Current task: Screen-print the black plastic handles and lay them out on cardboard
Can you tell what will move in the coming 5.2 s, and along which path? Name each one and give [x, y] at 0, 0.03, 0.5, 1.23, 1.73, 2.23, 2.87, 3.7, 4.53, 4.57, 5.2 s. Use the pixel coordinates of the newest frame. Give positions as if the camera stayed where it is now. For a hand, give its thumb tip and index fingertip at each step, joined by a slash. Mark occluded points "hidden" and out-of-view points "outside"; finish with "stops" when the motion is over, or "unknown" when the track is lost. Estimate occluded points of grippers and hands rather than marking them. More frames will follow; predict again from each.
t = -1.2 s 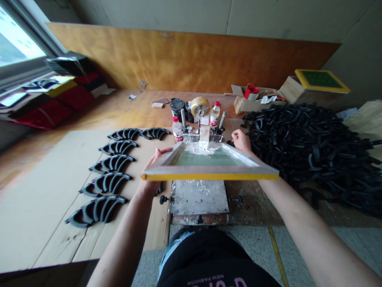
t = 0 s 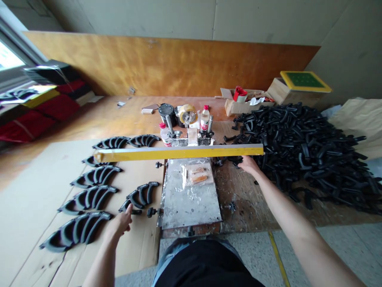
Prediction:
aluminium screen-printing frame with green mesh: [186, 151] [186, 151] [192, 148] [194, 189] [193, 188] [191, 187] [187, 152] [187, 152] [191, 190] stops
small wooden squeegee: [192, 136] [192, 136] [192, 136] [189, 150] [185, 173] [187, 144] [187, 144] [187, 144] [187, 144] [187, 144] [189, 175]
curved black plastic handle: [237, 162] [234, 161] [193, 174] hidden hidden hidden [182, 185] [122, 216] [120, 220] stops
left hand: [137, 206]/[133, 218] [137, 203]/[133, 215] [135, 145]/[147, 153] [165, 192]/[160, 183] [165, 191]/[161, 184] [147, 177]/[157, 174] [184, 187]/[190, 191] [133, 210]/[130, 222] [155, 186]/[161, 182] [158, 188]/[161, 183] [164, 191]/[164, 186]
right hand: [238, 165]/[236, 157] [234, 165]/[232, 158] [196, 178]/[192, 175] [195, 155]/[194, 148] [195, 174]/[193, 177] [201, 144]/[199, 135] [191, 189]/[191, 190] [226, 173]/[221, 167] unknown

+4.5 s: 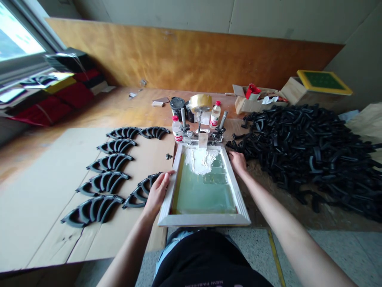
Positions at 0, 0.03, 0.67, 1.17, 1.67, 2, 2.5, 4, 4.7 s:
aluminium screen-printing frame with green mesh: [204, 182] [203, 183] [201, 181] [203, 182] [213, 140] [224, 138] stops
small wooden squeegee: [203, 140] [203, 140] [203, 167] [203, 142] [205, 129] stops
curved black plastic handle: hidden hidden hidden hidden [204, 167] [169, 192] hidden [118, 223] [118, 223]
nested row of black plastic handles: [147, 187] [147, 187] [147, 187] [147, 187] [147, 187] [147, 187] [139, 190] [133, 188] [136, 184]
left hand: [170, 175]/[173, 172] [172, 177]/[173, 173] [176, 181]/[174, 176] [171, 175]/[171, 171] [163, 144]/[170, 142] [166, 187]/[176, 193] unknown

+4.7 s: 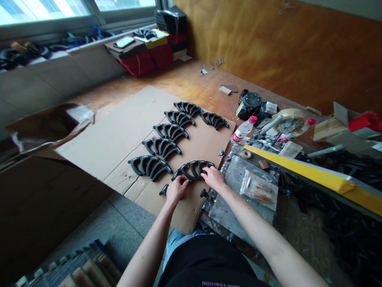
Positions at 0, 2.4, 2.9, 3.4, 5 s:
aluminium screen-printing frame with green mesh: [322, 175] [322, 175] [322, 175] [322, 175] [280, 200]
nested row of black plastic handles: [193, 169] hidden hidden hidden [240, 147]
left hand: [187, 180]/[185, 179] outside/[378, 238] [349, 206]/[326, 192] [347, 229]/[328, 216] [262, 175]/[256, 176]
right hand: [201, 174]/[202, 171] outside [361, 244]/[363, 240] [339, 250]/[339, 237] [303, 192]/[299, 185]

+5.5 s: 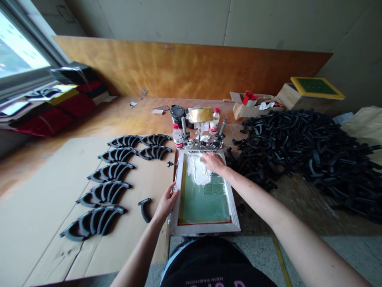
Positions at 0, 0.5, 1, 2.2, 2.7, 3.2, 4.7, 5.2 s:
aluminium screen-printing frame with green mesh: [204, 190] [205, 190] [207, 172] [204, 149] [206, 148] [205, 189] [210, 149] [204, 152]
small wooden squeegee: [205, 159] [207, 179] [209, 140] stops
curved black plastic handle: hidden hidden hidden [217, 173] [204, 174] hidden [206, 174] [171, 207]
left hand: [179, 189]/[177, 184] [179, 189]/[177, 185] [165, 163]/[173, 162] unknown
right hand: [204, 163]/[204, 163] [207, 178]/[203, 180] [228, 144]/[227, 141] [224, 171]/[219, 165] [204, 181]/[204, 172] [226, 156]/[224, 150] [222, 160]/[222, 158] [212, 189]/[208, 191]

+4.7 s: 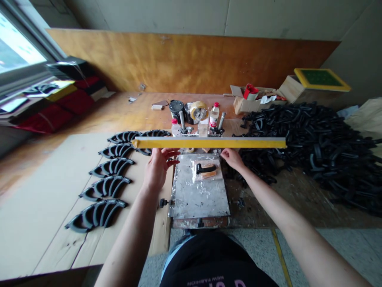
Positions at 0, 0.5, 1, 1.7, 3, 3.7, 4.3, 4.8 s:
aluminium screen-printing frame with green mesh: [208, 143] [202, 145] [202, 145] [204, 176] [204, 184] [203, 145] stops
small wooden squeegee: [203, 130] [203, 130] [203, 130] [203, 130] [204, 142] [207, 133] stops
curved black plastic handle: [205, 168] [171, 200] [139, 204] hidden hidden [145, 200] stops
curved black plastic handle: hidden hidden [234, 169] hidden hidden [197, 171] hidden hidden
curved black plastic handle: hidden hidden hidden hidden hidden hidden [247, 166] [205, 168]
left hand: [160, 144]/[170, 143] [168, 195]/[175, 201] [147, 206]/[142, 218] [165, 164]/[174, 164] [171, 177]/[173, 173] [191, 176]/[197, 178] unknown
right hand: [222, 154]/[221, 152] [211, 183]/[207, 184] [234, 174]/[228, 173] unknown

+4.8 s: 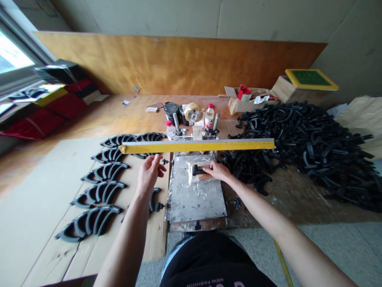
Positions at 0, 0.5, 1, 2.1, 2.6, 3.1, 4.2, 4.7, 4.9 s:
aluminium screen-printing frame with green mesh: [198, 146] [198, 181] [199, 185] [200, 146] [196, 148] [196, 148] [198, 181] [199, 184] [199, 184]
small wooden squeegee: [198, 133] [198, 133] [194, 161] [195, 135] [195, 135] [195, 135] [195, 135] [195, 157] [198, 171]
curved black plastic handle: [201, 170] hidden hidden [201, 170] [171, 202] [124, 226] stops
left hand: [160, 155]/[163, 160] [157, 169]/[168, 170] [173, 187]/[171, 181] [154, 148]/[163, 144] [166, 199]/[174, 200] [134, 218]/[132, 235] [160, 170]/[168, 171] [173, 187]/[171, 181] [173, 187]/[172, 182]
right hand: [203, 169]/[210, 169] [218, 161]/[215, 164] [198, 163]/[197, 163] [217, 153]/[218, 151] [200, 185]/[199, 187] [232, 167]/[229, 168] [225, 154]/[221, 153] [199, 161]/[196, 162] [204, 173]/[202, 176]

